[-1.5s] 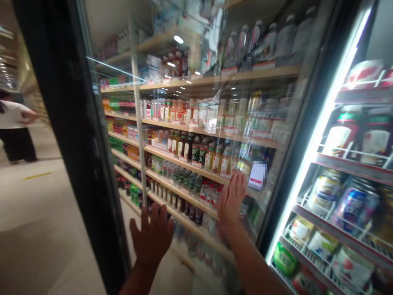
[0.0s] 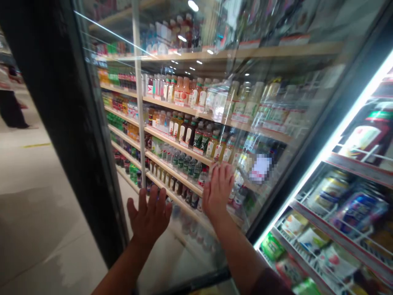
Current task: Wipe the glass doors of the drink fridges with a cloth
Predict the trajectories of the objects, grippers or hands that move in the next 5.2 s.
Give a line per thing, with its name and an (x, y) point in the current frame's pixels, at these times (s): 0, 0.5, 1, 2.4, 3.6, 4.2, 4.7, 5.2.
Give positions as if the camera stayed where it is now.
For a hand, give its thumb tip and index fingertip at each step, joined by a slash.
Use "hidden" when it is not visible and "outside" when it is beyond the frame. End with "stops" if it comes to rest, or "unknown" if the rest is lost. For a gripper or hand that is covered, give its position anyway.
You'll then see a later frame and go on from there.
pale patterned cloth: (224, 169) (207, 181) (190, 190) (221, 179) (243, 172) (222, 172) (184, 200) (160, 213)
black-framed glass fridge door: (190, 135) (190, 137) (190, 136) (197, 133) (194, 128) (196, 129) (198, 131) (191, 132)
left hand: (169, 200)/(165, 189) (170, 200)/(164, 189) (169, 199)/(162, 188) (168, 196)/(161, 183) (167, 198)/(160, 186) (166, 201)/(161, 188) (175, 203)/(177, 190) (160, 226)/(164, 213)
right hand: (207, 185)/(215, 169) (200, 195)/(204, 180) (194, 198)/(194, 183) (214, 189)/(218, 175) (228, 189)/(235, 175) (206, 187)/(221, 173) (215, 190)/(222, 176) (213, 192)/(222, 181)

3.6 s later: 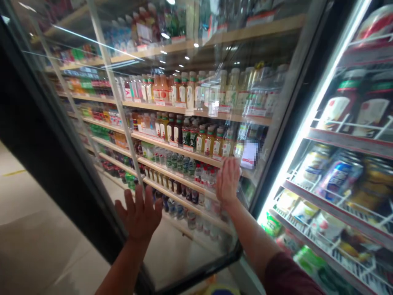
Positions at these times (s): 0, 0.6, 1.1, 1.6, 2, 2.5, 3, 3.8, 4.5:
pale patterned cloth: (230, 162) (209, 165) (175, 198) (153, 216) (126, 193) (145, 186) (143, 198) (131, 206) (163, 191)
black-framed glass fridge door: (175, 127) (177, 128) (179, 130) (172, 131) (174, 131) (176, 132) (175, 128) (184, 130) (191, 132)
left hand: (160, 200)/(148, 189) (158, 203)/(148, 191) (167, 203)/(166, 190) (156, 227)/(157, 215) (146, 207)/(132, 197) (161, 199)/(149, 187) (162, 209)/(151, 197) (152, 212)/(133, 205) (177, 198)/(169, 188)
right hand: (218, 180)/(222, 166) (196, 183)/(207, 167) (205, 184)/(209, 170) (204, 186)/(209, 174) (205, 187)/(210, 174) (204, 188)/(208, 173) (227, 187)/(231, 175) (225, 189)/(227, 176) (229, 191)/(230, 179)

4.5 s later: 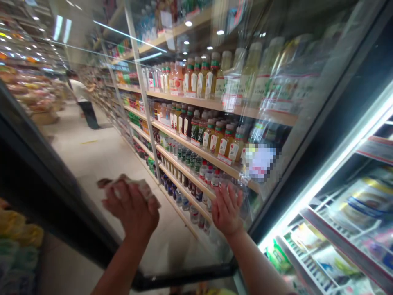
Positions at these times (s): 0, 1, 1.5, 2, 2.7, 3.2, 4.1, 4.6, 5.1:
pale patterned cloth: (129, 187) (122, 177) (141, 175) (152, 176) (169, 140) (173, 107) (136, 153) (92, 183) (81, 202)
black-framed glass fridge door: (178, 123) (164, 127) (167, 125) (167, 121) (164, 124) (162, 121) (164, 123) (167, 123) (169, 124)
left hand: (151, 197)/(132, 186) (159, 192)/(134, 177) (167, 192)/(152, 179) (172, 191)/(162, 178) (185, 168)/(180, 144) (190, 147)/(189, 116) (158, 177)/(149, 155) (131, 200)/(115, 185) (122, 212)/(102, 200)
right hand: (217, 203)/(217, 189) (234, 203)/(243, 193) stops

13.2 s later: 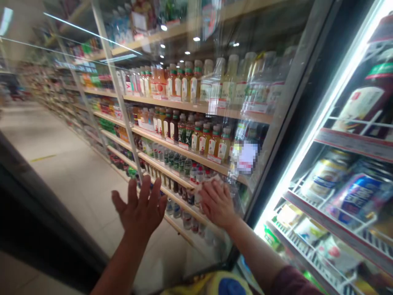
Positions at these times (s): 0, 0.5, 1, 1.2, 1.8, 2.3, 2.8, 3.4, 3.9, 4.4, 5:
pale patterned cloth: (206, 187) (192, 192) (188, 181) (221, 154) (139, 188) (151, 194) (192, 193) (221, 173) (254, 180) (258, 176) (247, 154)
black-framed glass fridge door: (160, 127) (154, 123) (157, 127) (155, 126) (145, 126) (146, 127) (147, 125) (147, 122) (150, 123) (147, 123) (141, 117)
left hand: (166, 194)/(160, 181) (124, 222)/(108, 217) (124, 218)/(110, 212) (129, 215)/(113, 207) (127, 220)/(113, 210) (133, 220)/(123, 211) (134, 218)/(123, 208) (138, 222)/(128, 204) (138, 224)/(128, 203) (134, 223)/(123, 200) (139, 225)/(115, 199)
right hand: (207, 196)/(205, 184) (194, 203)/(190, 190) (187, 200)/(180, 184) (204, 177)/(214, 160) (141, 202)/(130, 186) (155, 202)/(150, 186) (185, 201)/(190, 190) (209, 187)/(221, 176) (241, 187)/(257, 179) (244, 182)/(260, 174) (228, 171)/(244, 157)

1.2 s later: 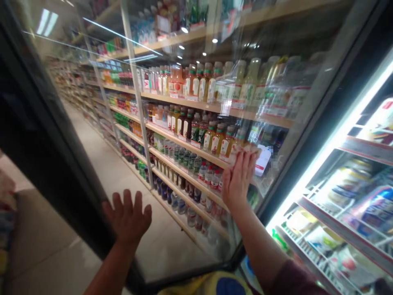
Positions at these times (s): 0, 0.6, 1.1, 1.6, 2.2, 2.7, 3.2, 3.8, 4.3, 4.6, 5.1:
pale patterned cloth: (243, 153) (164, 179) (173, 186) (210, 189) (240, 172) (270, 182) (275, 178) (268, 155) (259, 159) (242, 159) (266, 157)
black-framed glass fridge door: (181, 123) (170, 122) (170, 123) (170, 122) (170, 119) (172, 120) (170, 120) (166, 114) (169, 118) (171, 116) (173, 119)
left hand: (150, 204)/(140, 195) (148, 208)/(140, 198) (152, 209)/(148, 200) (154, 208)/(147, 197) (157, 212)/(149, 194) (156, 214)/(149, 193) (154, 212)/(145, 190) (158, 214)/(139, 188) (153, 212)/(142, 196) unknown
right hand: (223, 175)/(237, 158) (165, 193)/(157, 176) (176, 194)/(175, 178) (202, 196)/(210, 185) (226, 185)/(240, 175) (257, 187)/(273, 181) (260, 183)/(276, 177) (247, 170)/(264, 158) (241, 174)/(257, 161) (227, 176)/(238, 161) (248, 173)/(264, 159)

